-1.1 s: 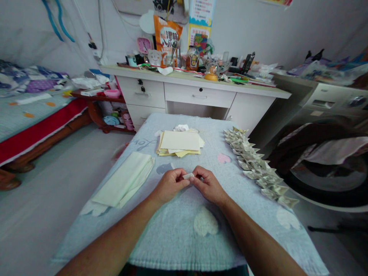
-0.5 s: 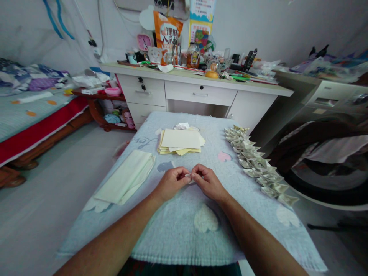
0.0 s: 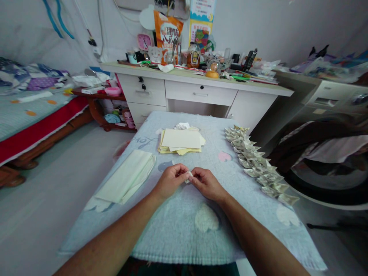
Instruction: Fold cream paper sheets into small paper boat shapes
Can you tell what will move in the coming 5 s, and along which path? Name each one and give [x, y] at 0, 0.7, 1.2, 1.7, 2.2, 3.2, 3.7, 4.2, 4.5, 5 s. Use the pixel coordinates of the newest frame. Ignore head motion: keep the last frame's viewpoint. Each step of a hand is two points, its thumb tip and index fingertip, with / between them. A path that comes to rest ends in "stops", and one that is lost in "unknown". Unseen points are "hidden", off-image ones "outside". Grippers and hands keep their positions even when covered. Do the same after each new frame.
left hand: [191, 174]/[188, 176] [189, 172]/[189, 174] [189, 172]/[187, 171] [187, 177]/[192, 173] [189, 181]/[191, 179] [188, 179]/[188, 181] stops
right hand: [189, 178]/[190, 182] [188, 180]/[190, 184] [192, 178]/[195, 179] [197, 181]/[193, 175] [194, 181]/[190, 177] [191, 180]/[191, 180] [192, 181]/[189, 180] [193, 179]/[191, 176] [194, 179]/[193, 179] [193, 178]/[193, 179]

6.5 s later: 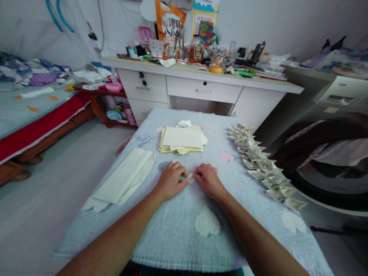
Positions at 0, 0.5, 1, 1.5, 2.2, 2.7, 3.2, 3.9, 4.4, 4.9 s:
left hand: [187, 179]/[187, 179] [189, 176]/[186, 179] [190, 178]/[187, 175] [191, 178]/[190, 171] [189, 178]/[189, 170] [191, 176]/[191, 173] [189, 175]/[189, 171] [189, 175]/[188, 177] stops

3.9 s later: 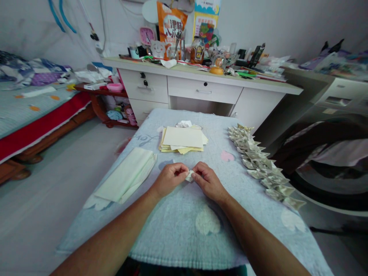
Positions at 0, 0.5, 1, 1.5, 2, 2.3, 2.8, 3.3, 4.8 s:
right hand: [191, 173]/[193, 178] [192, 176]/[191, 179] [192, 175]/[193, 180] [192, 175]/[193, 181] [191, 178]/[195, 181] [188, 180]/[192, 179] [190, 178]/[190, 180] [191, 176]/[192, 177] [196, 182]/[192, 181]

